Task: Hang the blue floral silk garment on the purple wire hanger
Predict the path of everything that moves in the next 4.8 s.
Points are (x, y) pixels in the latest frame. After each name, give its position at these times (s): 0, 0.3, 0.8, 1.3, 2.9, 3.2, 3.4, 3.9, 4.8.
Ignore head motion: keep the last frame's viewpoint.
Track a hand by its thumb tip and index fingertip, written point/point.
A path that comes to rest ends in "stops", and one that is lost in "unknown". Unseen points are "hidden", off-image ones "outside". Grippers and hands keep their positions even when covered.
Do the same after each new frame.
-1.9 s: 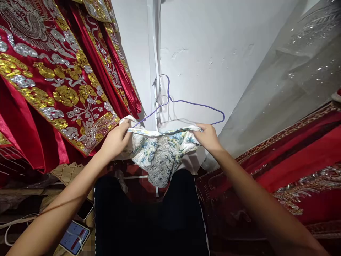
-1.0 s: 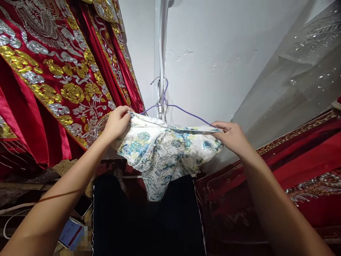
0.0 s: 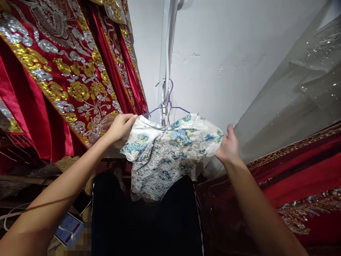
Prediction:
blue floral silk garment: (168, 152) (173, 145) (179, 147) (152, 186) (149, 151) (147, 149) (148, 151) (159, 148) (156, 146)
purple wire hanger: (168, 112) (175, 100) (177, 103) (141, 132) (159, 111) stops
left hand: (138, 116)/(131, 125) (141, 106)/(143, 108) (157, 118)/(155, 103) (145, 98)/(151, 113) (144, 162)/(142, 157) (146, 167)/(145, 159) (143, 166)/(138, 158) (155, 173)/(155, 171) (161, 178)/(159, 181)
right hand: (221, 122)/(203, 129) (230, 113)/(226, 117) unknown

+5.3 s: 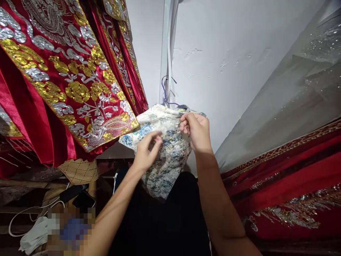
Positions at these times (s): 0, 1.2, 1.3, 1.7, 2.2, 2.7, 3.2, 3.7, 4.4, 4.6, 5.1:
blue floral silk garment: (165, 146) (164, 147) (166, 147) (167, 147) (162, 161) (164, 184) (166, 198) (157, 164) (160, 155) (159, 158) (166, 148)
purple wire hanger: (166, 104) (166, 104) (166, 104) (166, 104) (166, 104) (166, 104) (166, 104) (166, 104) (170, 112) (169, 113) (165, 107)
left hand: (162, 142)/(163, 134) (126, 119)/(125, 122) (125, 124)/(125, 127) (136, 149)/(137, 148) (139, 161)/(139, 160) (178, 182)/(180, 185) (161, 170)/(166, 161) (141, 170)/(131, 176) (133, 131)/(135, 131) (136, 124)/(139, 118) (134, 114)/(135, 120)
right hand: (184, 117)/(180, 121) (173, 159)/(173, 166) (172, 161)/(172, 169) (172, 168)/(171, 178) (171, 185)/(171, 194) (183, 157)/(165, 165) (158, 173)/(154, 174) (174, 129)/(170, 121) (176, 133)/(175, 137) (179, 137)/(174, 132) (205, 123)/(206, 122)

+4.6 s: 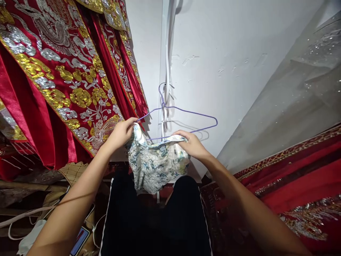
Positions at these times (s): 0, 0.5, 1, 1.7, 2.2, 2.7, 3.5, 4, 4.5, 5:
blue floral silk garment: (158, 161) (165, 152) (170, 153) (167, 146) (117, 202) (153, 159) (154, 157) (155, 156) (165, 150) (165, 147)
purple wire hanger: (166, 117) (163, 112) (163, 112) (144, 109) (120, 150) (175, 120) (169, 117) stops
left hand: (135, 127)/(139, 121) (134, 117)/(135, 123) (136, 111)/(134, 119) (139, 111)/(137, 114) (133, 115)/(146, 121) (124, 144)/(140, 150) (155, 173)/(150, 164) (147, 175)/(143, 166) (161, 176)/(161, 177) (170, 182)/(167, 188)
right hand: (178, 140)/(173, 135) (204, 126)/(205, 125) (200, 123)/(188, 128) (208, 105)/(194, 113) (158, 162)/(160, 132) (195, 145)/(200, 127) (171, 158)/(171, 149) (164, 166)/(165, 176) (161, 174)/(160, 185) (180, 119)/(178, 126)

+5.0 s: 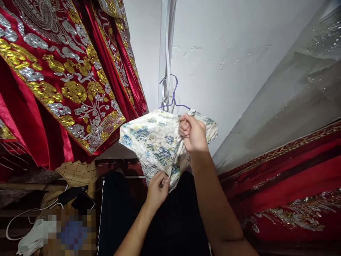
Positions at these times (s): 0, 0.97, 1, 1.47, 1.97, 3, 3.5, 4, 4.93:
blue floral silk garment: (165, 144) (161, 147) (162, 147) (164, 171) (168, 181) (164, 164) (180, 151) (170, 162) (131, 205)
purple wire hanger: (173, 107) (173, 107) (173, 107) (173, 107) (173, 107) (178, 116) (174, 110) (169, 116) hidden
right hand: (182, 115)/(180, 122) (174, 155)/(171, 163) (174, 156)/(171, 165) (173, 160)/(169, 168) (166, 158)/(164, 155) (191, 148)/(184, 134) unknown

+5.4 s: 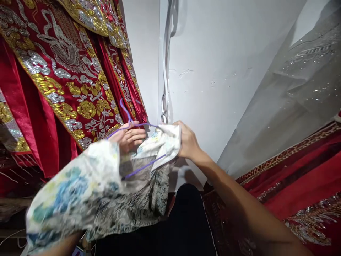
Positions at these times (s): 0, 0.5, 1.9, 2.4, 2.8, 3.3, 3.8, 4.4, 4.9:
blue floral silk garment: (115, 188) (156, 165) (161, 157) (162, 160) (153, 160) (159, 168) (165, 201) (156, 178) (160, 164)
purple wire hanger: (133, 133) (158, 122) (161, 125) stops
right hand: (164, 145)/(162, 130) (177, 145)/(172, 132) (166, 143)/(165, 151) (164, 134)/(162, 142) (164, 167)/(164, 175) (161, 179)/(165, 194) (167, 191)/(160, 186) (177, 145)/(176, 147) (185, 141)/(183, 144)

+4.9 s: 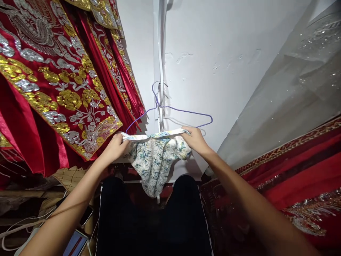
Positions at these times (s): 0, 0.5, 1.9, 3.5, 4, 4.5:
blue floral silk garment: (156, 158) (160, 160) (167, 156) (152, 157) (156, 177) (161, 195)
purple wire hanger: (161, 117) (160, 117) (158, 113) (166, 114) (173, 141) (179, 165)
left hand: (129, 140)/(126, 143) (131, 133)/(133, 130) (124, 119)/(121, 122) (142, 165)/(141, 161) unknown
right hand: (182, 134)/(180, 137) (182, 134)/(181, 139) (206, 126)/(196, 130) (172, 146)/(176, 116) unknown

